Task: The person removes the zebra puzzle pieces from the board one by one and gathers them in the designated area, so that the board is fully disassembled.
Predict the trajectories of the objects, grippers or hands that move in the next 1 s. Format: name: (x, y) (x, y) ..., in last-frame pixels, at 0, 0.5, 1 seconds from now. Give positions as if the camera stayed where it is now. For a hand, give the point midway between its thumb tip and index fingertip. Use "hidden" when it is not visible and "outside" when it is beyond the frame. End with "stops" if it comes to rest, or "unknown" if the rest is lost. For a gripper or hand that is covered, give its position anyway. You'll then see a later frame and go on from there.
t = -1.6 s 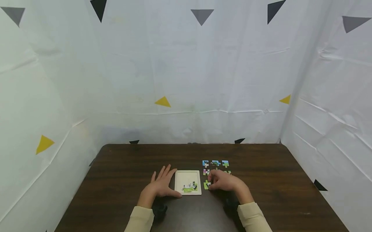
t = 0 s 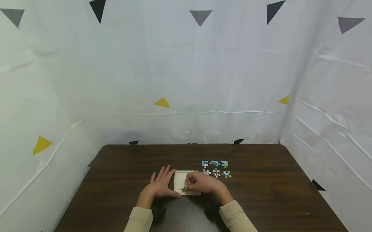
green and white puzzle edge piece: (185, 189) (189, 182) (200, 177)
right hand: (188, 185) (190, 178) (200, 172)

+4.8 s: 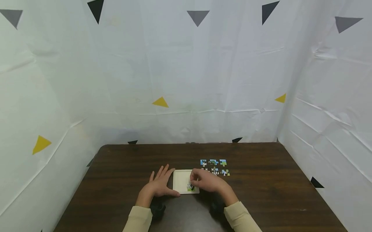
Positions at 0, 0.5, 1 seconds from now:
green, black and white puzzle corner piece: (191, 186) (191, 186) (201, 183)
right hand: (193, 179) (193, 180) (201, 175)

